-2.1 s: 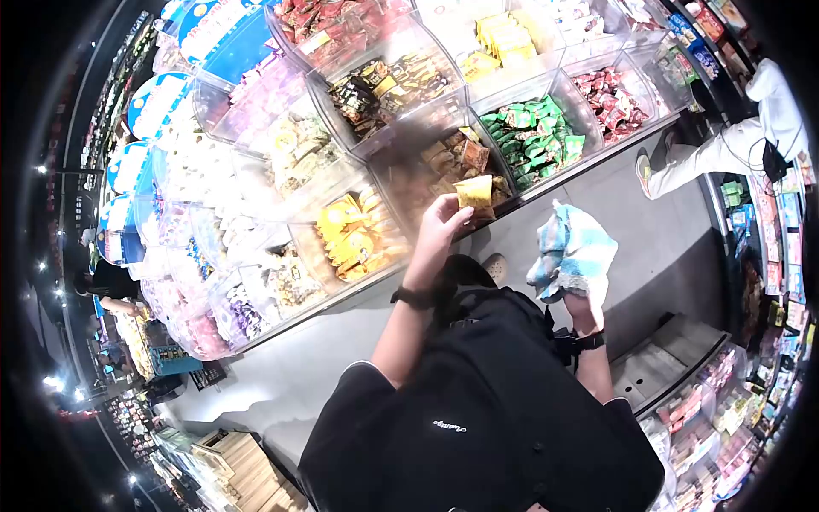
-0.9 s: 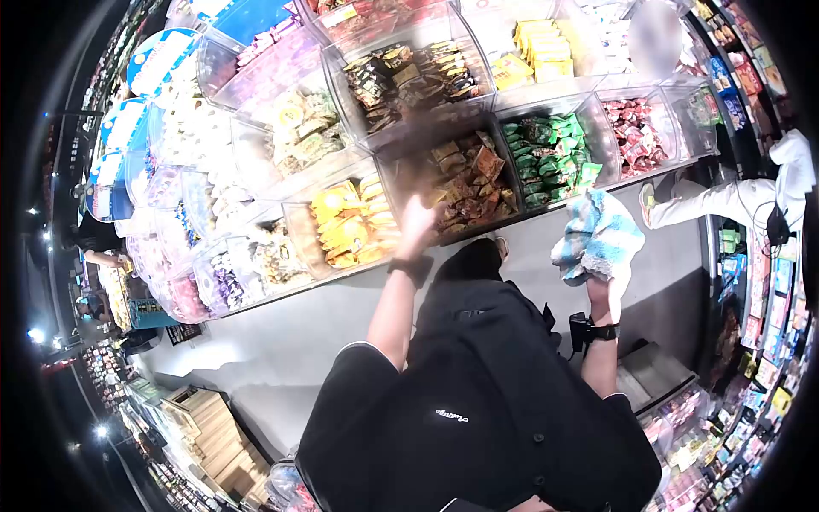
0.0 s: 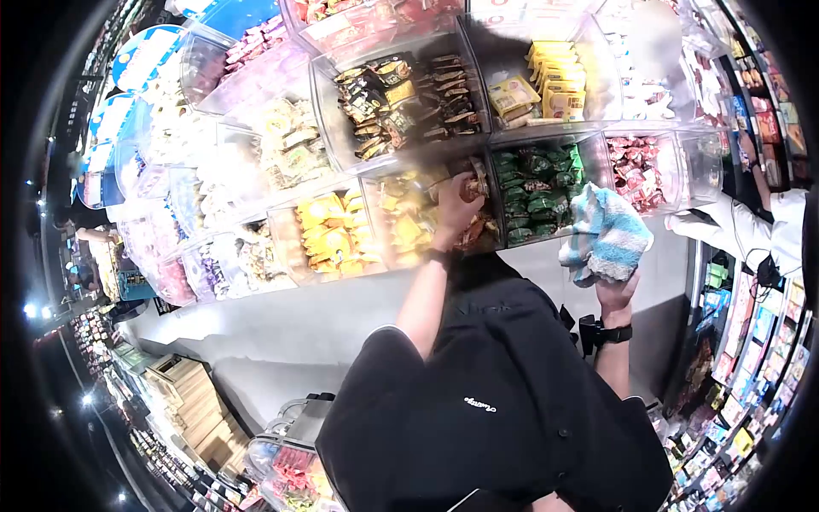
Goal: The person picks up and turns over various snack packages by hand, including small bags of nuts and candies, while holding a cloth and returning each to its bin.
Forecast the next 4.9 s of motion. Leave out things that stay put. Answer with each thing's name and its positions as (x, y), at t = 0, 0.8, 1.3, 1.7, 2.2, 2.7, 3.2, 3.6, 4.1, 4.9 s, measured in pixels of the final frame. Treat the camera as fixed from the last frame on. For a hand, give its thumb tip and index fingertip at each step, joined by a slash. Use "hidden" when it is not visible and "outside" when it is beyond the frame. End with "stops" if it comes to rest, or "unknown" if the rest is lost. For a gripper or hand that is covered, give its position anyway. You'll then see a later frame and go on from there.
blue and white striped cloth: (605, 236) (540, 200) (547, 193) (547, 195) (554, 207) (541, 204) (625, 212) (650, 230) (661, 214) (643, 214)
orange-yellow nut packet: (471, 189) (501, 212) (503, 214) (490, 207) (506, 208) (508, 206) (450, 216) hidden hidden hidden
green snack packet: hidden hidden hidden hidden hidden hidden hidden hidden (538, 191) (600, 214)
left hand: (482, 200)/(470, 176) (511, 236)/(506, 189) (524, 235)/(499, 185) (500, 231)/(479, 190) (504, 221)/(498, 192) (502, 213)/(501, 194) (449, 209)/(445, 204) (491, 195)/(487, 186) (535, 202)/(537, 193) (615, 209)/(611, 206)
right hand: (635, 261)/(619, 241) (556, 206)/(529, 193) (578, 202)/(545, 180) (574, 202)/(542, 185) (588, 224)/(555, 200) (550, 206)/(534, 195) (646, 230)/(637, 215) (666, 247)/(659, 233) (661, 236)/(670, 219) (665, 230)/(631, 198)

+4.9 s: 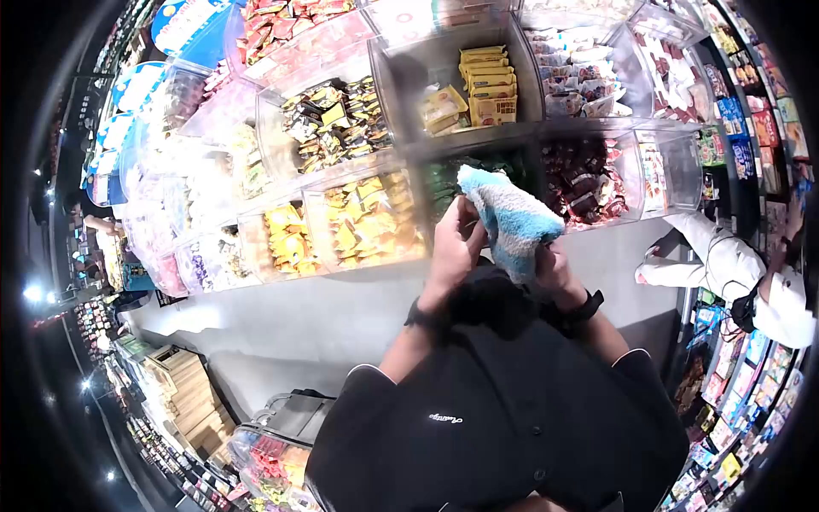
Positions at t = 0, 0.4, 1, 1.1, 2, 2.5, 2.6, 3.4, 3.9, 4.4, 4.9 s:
blue and white striped cloth: (513, 221) (531, 200) (484, 234) (477, 233) (443, 220) (550, 230) (599, 237) (660, 263) (660, 265) (660, 241) (671, 258)
green snack packet: (471, 223) (468, 220) (431, 213) (407, 221) (398, 215) (459, 203) (469, 200) hidden hidden hidden hidden
dark red snack packet: hidden hidden hidden hidden hidden hidden hidden (588, 183) (599, 192) (629, 234) (642, 258)
left hand: (491, 216)/(486, 214) (449, 225)/(440, 203) (425, 215)/(438, 188) (412, 236)/(426, 191) (387, 223)/(410, 193) (459, 209)/(451, 187) (473, 206)/(461, 189) (591, 194)/(581, 168) (604, 200)/(596, 188) (622, 227)/(633, 216) (649, 245)/(644, 216)
right hand: (537, 239)/(507, 204) (526, 236)/(534, 204) (495, 258)/(480, 226) (460, 265)/(470, 230) (452, 242)/(443, 211) (546, 261)/(566, 229) (595, 266)/(614, 237) (673, 283)/(667, 267) (674, 285)/(668, 268) (663, 269)/(658, 240) (684, 285)/(671, 230)

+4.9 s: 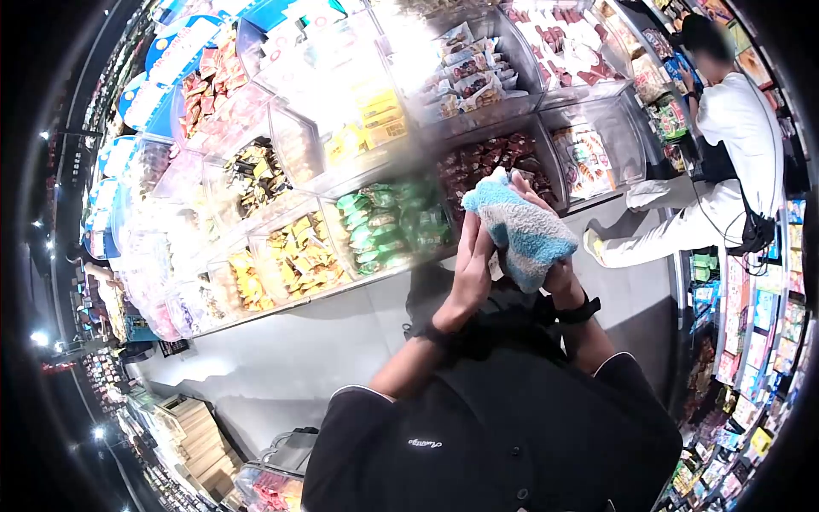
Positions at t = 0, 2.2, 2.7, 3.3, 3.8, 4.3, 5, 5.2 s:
blue and white striped cloth: (522, 228) hidden hidden (510, 251) (461, 239) (297, 235) (369, 217) (362, 228)
green snack packet: hidden hidden hidden hidden (316, 207) (308, 217) (295, 235) (306, 230)
left hand: (485, 219)/(490, 191) (361, 230)/(350, 221) (356, 215)/(352, 209) (358, 201)/(360, 203) (302, 216)/(308, 204) (299, 220)/(317, 207) (290, 241)/(293, 205) (305, 238)/(285, 202)

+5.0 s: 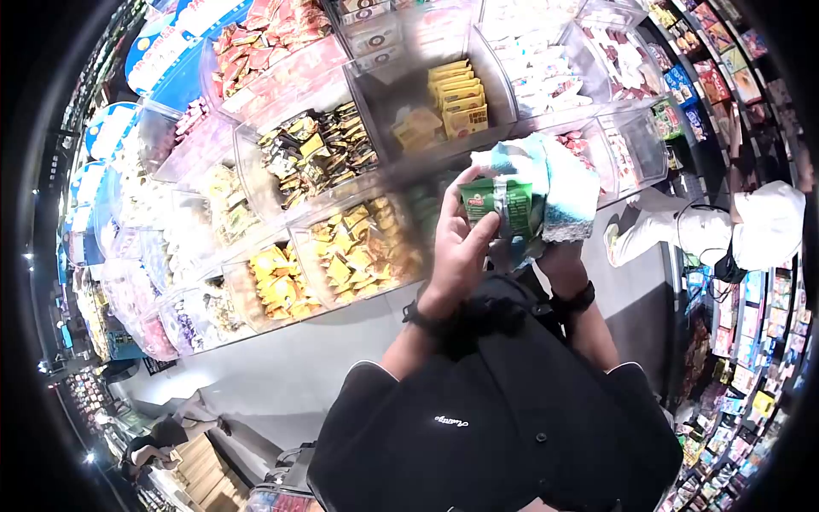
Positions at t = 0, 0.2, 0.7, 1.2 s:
blue and white striped cloth: (548, 195) (556, 204) (529, 199) (524, 205)
right hand: (537, 217)/(530, 200) (529, 230)/(533, 192) (523, 233)/(527, 197) (528, 228)/(520, 199)

